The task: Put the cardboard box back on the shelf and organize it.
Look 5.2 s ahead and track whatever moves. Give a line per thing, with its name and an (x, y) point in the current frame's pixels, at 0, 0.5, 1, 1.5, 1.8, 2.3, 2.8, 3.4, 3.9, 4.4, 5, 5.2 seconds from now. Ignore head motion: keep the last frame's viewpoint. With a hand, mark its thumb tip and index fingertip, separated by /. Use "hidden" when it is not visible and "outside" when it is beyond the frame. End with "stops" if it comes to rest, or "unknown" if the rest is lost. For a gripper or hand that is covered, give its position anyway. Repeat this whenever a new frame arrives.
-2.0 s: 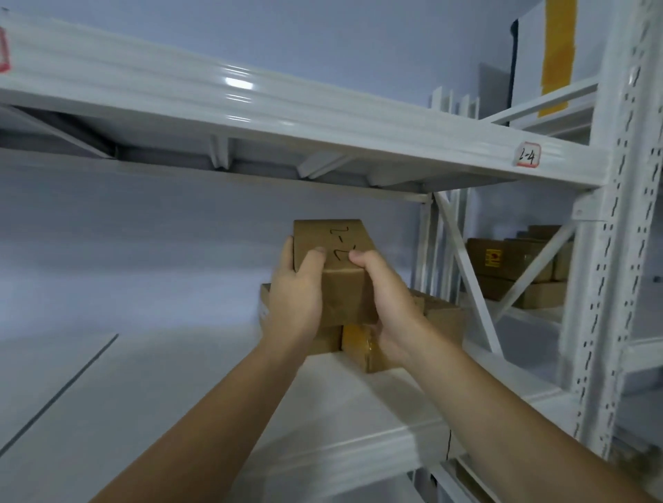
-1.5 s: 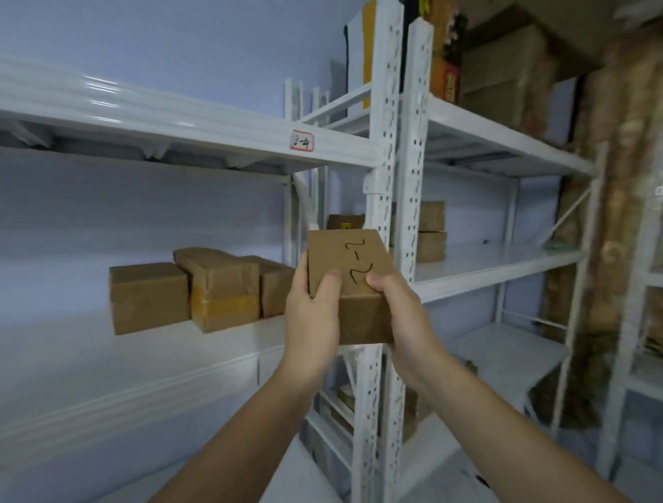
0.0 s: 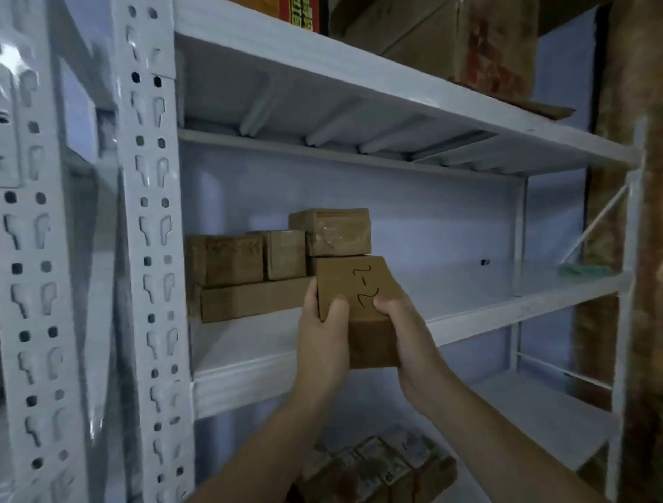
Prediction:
cardboard box marked 2-2: (359, 309) (310, 204) (279, 203) (271, 210) stops
left hand: (341, 297)/(348, 271) (300, 167)/(285, 174) (276, 165)/(269, 184) (280, 181)/(272, 195) (322, 248)/(296, 239) (334, 383)/(284, 357) unknown
right hand: (374, 296)/(364, 280) (329, 169)/(325, 184) (288, 179)/(309, 198) (313, 191)/(314, 180) (349, 254)/(336, 242) (351, 381)/(313, 349) unknown

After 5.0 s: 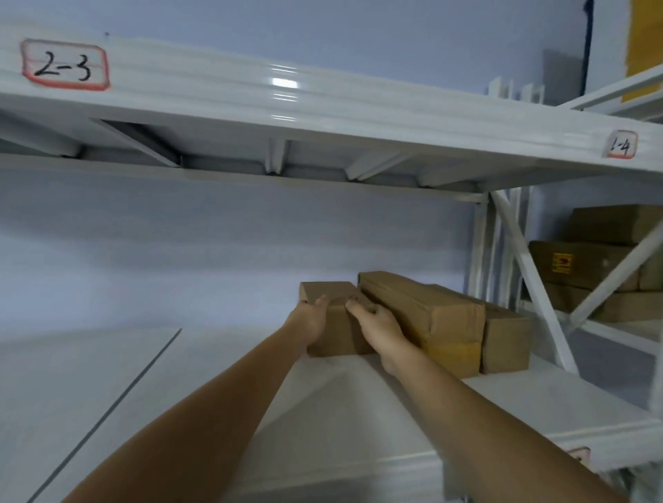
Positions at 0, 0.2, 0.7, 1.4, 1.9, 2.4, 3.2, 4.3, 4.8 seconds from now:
cardboard box marked 2-6: (336, 318) (332, 314) (448, 307) outside outside outside outside outside outside
left hand: (322, 292)/(309, 307) (321, 298)/(311, 303) (454, 298)/(409, 246) outside outside outside outside outside outside
right hand: (346, 302)/(350, 310) (336, 297)/(352, 309) (497, 299)/(489, 276) unknown

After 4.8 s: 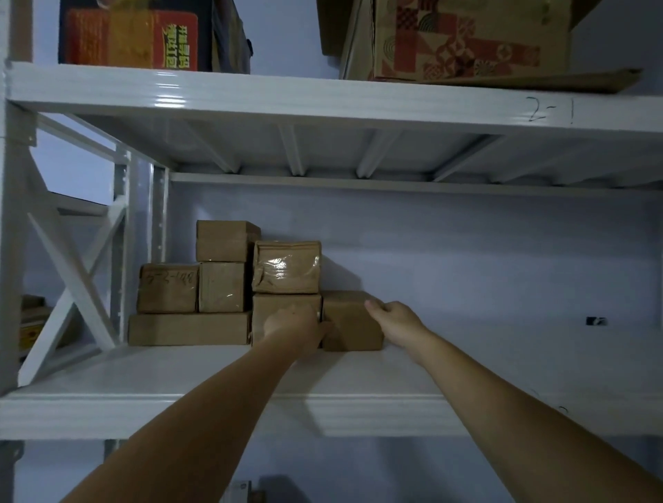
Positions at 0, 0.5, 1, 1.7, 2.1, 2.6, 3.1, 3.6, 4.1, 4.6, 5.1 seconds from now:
left hand: (328, 321)/(309, 326) (318, 366)/(308, 343) (41, 469)/(70, 415) unknown
right hand: (364, 298)/(374, 318) (343, 362)/(340, 332) (108, 441)/(130, 387) outside outside outside outside outside outside outside unknown

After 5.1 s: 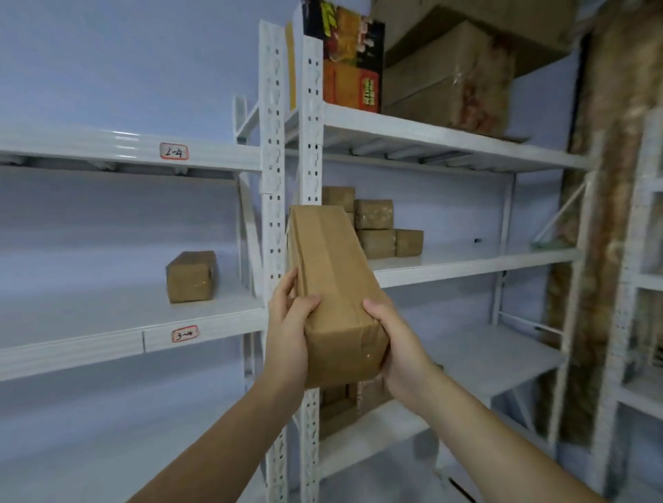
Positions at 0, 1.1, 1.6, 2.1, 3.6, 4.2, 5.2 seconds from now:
long cardboard box with yellow tape: (336, 296) (485, 258) (470, 245) (449, 243) (436, 238) stops
left hand: (320, 291)/(301, 263) (483, 242)/(473, 234) (483, 227)/(466, 226) (464, 223)/(448, 232) (445, 259)/(427, 252) (389, 315)/(353, 304) (184, 306)/(155, 291)
right hand: (359, 299)/(353, 289) (504, 245)/(492, 249) (486, 229)/(475, 237) (462, 223)/(450, 234) (454, 257)/(438, 244) (396, 306)/(364, 287) (210, 311)/(190, 289)

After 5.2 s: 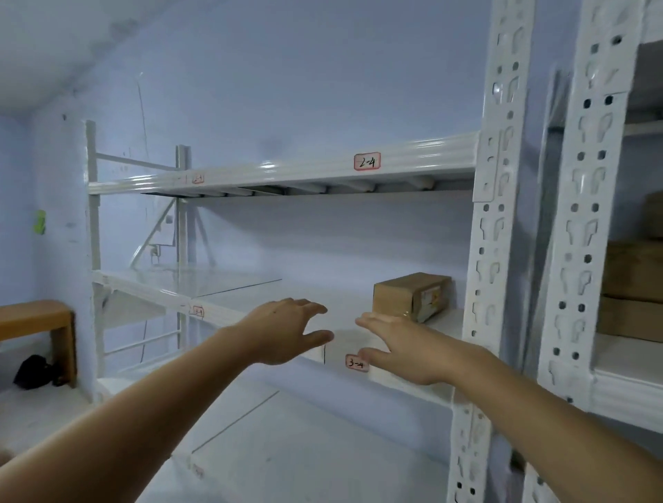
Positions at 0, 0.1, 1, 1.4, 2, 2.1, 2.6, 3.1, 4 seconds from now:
cardboard box marked 1-4-4047: (410, 298) (410, 298) (419, 308) (408, 301) (396, 307) (396, 313) (406, 371) outside hidden
left hand: (332, 331)/(326, 306) (348, 324)/(343, 300) (387, 281)/(397, 295) (382, 276)/(393, 281) (357, 283)/(369, 271) (354, 288)/(365, 275) (295, 346)/(339, 296) unknown
right hand: (359, 349)/(357, 315) (371, 337)/(370, 311) (394, 285)/(397, 297) (383, 282)/(380, 286) (372, 290)/(367, 289) (369, 296)/(367, 297) (372, 380)/(368, 365) unknown

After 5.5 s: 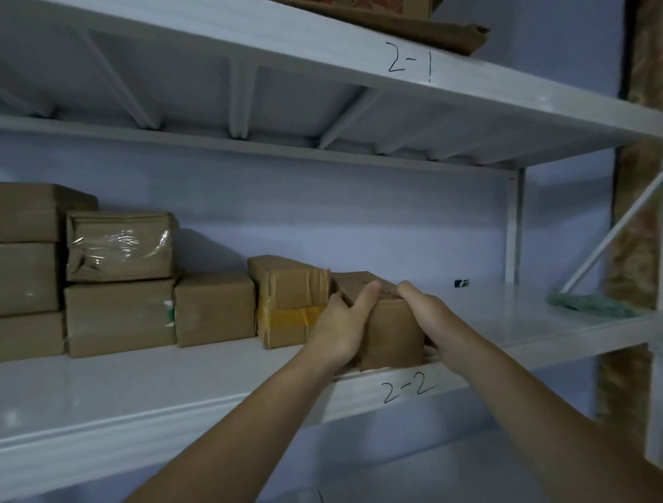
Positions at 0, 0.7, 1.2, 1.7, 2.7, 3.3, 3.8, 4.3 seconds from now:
cardboard box marked 1-4-4047: (380, 319) (362, 314) (346, 304) (341, 300) (353, 299) (353, 299) (353, 299) hidden
left hand: (377, 276)/(362, 293) (375, 277)/(353, 317) (358, 278)/(318, 303) (342, 283)/(315, 317) outside outside outside outside
right hand: (393, 288)/(385, 308) (378, 282)/(383, 288) (367, 269)/(356, 290) (354, 269)/(353, 292) outside outside outside outside

